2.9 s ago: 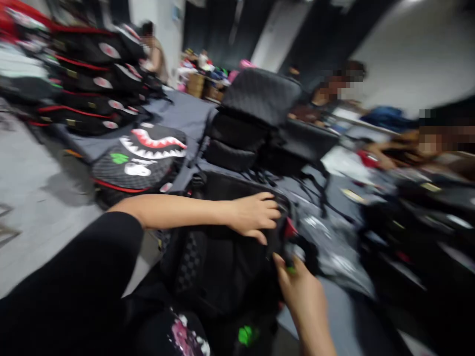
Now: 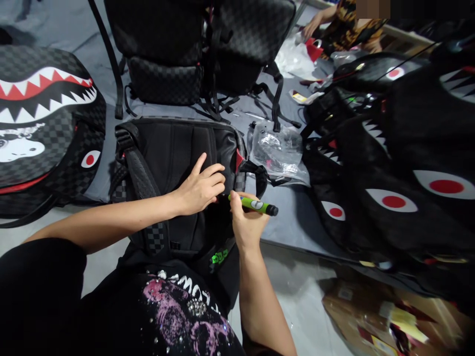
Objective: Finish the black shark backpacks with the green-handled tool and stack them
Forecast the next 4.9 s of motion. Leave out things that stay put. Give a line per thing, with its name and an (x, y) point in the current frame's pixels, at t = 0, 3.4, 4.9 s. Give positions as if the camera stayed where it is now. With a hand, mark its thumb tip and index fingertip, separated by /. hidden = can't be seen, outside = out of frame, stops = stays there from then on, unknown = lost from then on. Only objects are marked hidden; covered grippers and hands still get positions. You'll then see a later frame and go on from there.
black checkered shark backpack: (180, 193) (205, 227) (207, 222)
green-handled tool: (254, 205) hidden (240, 204)
left hand: (217, 197)/(219, 193) (215, 190)/(250, 157) (213, 180)/(243, 152)

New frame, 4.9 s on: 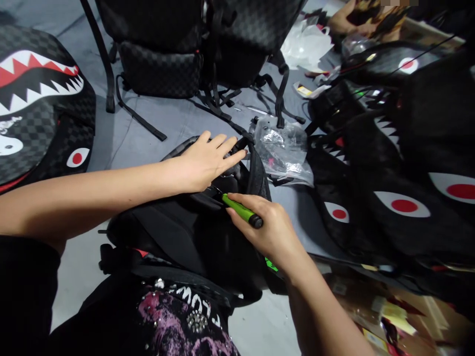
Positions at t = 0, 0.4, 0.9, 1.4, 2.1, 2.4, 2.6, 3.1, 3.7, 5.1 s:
black checkered shark backpack: (204, 227) (208, 226) (205, 229) (200, 228) (199, 231) (197, 230) (198, 230) (200, 231) (205, 249) (211, 246)
green-handled tool: (240, 210) (234, 206) (229, 204) (228, 206) (228, 207) (224, 205) (225, 206) (225, 204) (210, 205) (197, 212)
left hand: (211, 182)/(244, 151) (210, 179)/(242, 151) (210, 177)/(240, 151) (210, 177)/(239, 150) (209, 173)/(237, 150) (210, 174)/(238, 151) (209, 174)/(238, 150) (210, 177)/(237, 150) (181, 189)/(219, 129) (171, 177)/(211, 123)
right hand: (230, 207)/(223, 197) (220, 203)/(215, 194) (217, 201)/(216, 193) (215, 200)/(215, 194) (214, 199)/(214, 196) (213, 199)/(213, 196) (214, 200)/(213, 196) (216, 201)/(215, 196) (202, 201)/(198, 194) (183, 213)/(182, 198)

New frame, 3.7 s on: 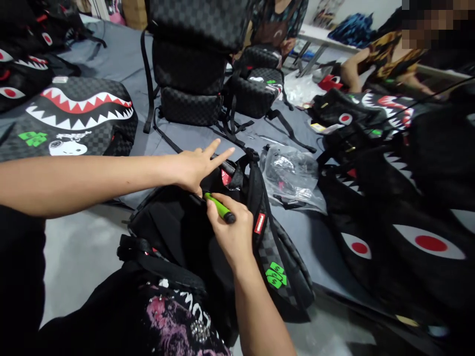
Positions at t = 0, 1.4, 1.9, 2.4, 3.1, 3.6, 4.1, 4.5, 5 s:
black checkered shark backpack: (212, 247) (217, 244) (218, 244) (218, 239) (216, 237) (216, 237) (215, 236) (215, 232) (215, 231)
green-handled tool: (220, 208) (209, 210) (212, 205) (215, 201) (215, 199) stops
left hand: (198, 193)/(233, 149) (190, 182)/(227, 145) (193, 181)/(226, 147) (196, 179)/(226, 148) stops
right hand: (214, 202)/(211, 198) (198, 209)/(198, 198) (203, 201)/(200, 191) (205, 197)/(202, 189) (207, 196)/(204, 188) stops

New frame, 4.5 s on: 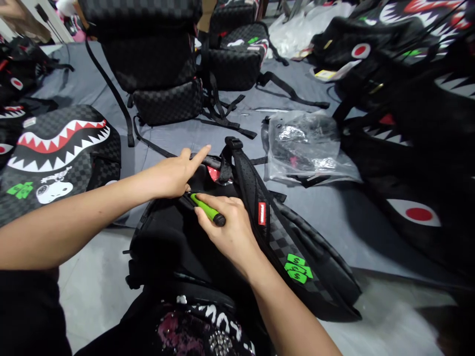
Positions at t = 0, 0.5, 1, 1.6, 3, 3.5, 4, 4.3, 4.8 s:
black checkered shark backpack: (223, 242) (222, 240) (223, 241) (220, 239) (221, 240) (230, 243) (219, 266) (219, 266) (219, 239)
green-handled tool: (207, 209) (206, 208) (211, 208) (205, 205) hidden hidden (312, 220) (279, 215) (213, 200)
small black and pink card: hidden hidden hidden hidden (303, 179) (321, 186) (251, 206) (219, 196) hidden
left hand: (187, 186)/(208, 146) (187, 185)/(207, 146) (187, 185)/(207, 146) (186, 184)/(206, 147) (187, 181)/(205, 146) (186, 183)/(204, 147) (237, 211)/(239, 210) (197, 211)/(198, 203) (177, 209)/(168, 176)
right hand: (196, 207)/(192, 197) (196, 206)/(192, 196) (198, 207)/(194, 196) (197, 205)/(193, 194) (303, 178)/(313, 175) (343, 195)/(330, 187) (260, 216)/(259, 195) (241, 202)/(244, 208) (219, 201)/(209, 200)

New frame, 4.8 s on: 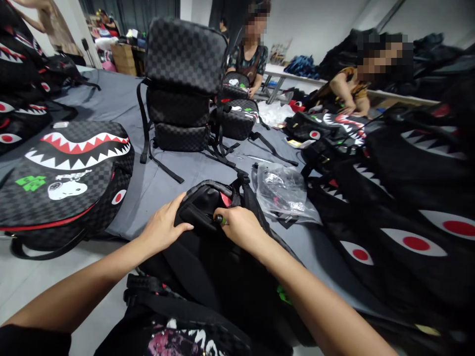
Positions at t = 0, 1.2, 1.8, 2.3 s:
green-handled tool: (220, 220) (201, 197) (203, 199) (194, 212)
right hand: (227, 221)/(216, 220) (195, 203)/(194, 203) (195, 205)/(195, 205) (193, 214)/(187, 214)

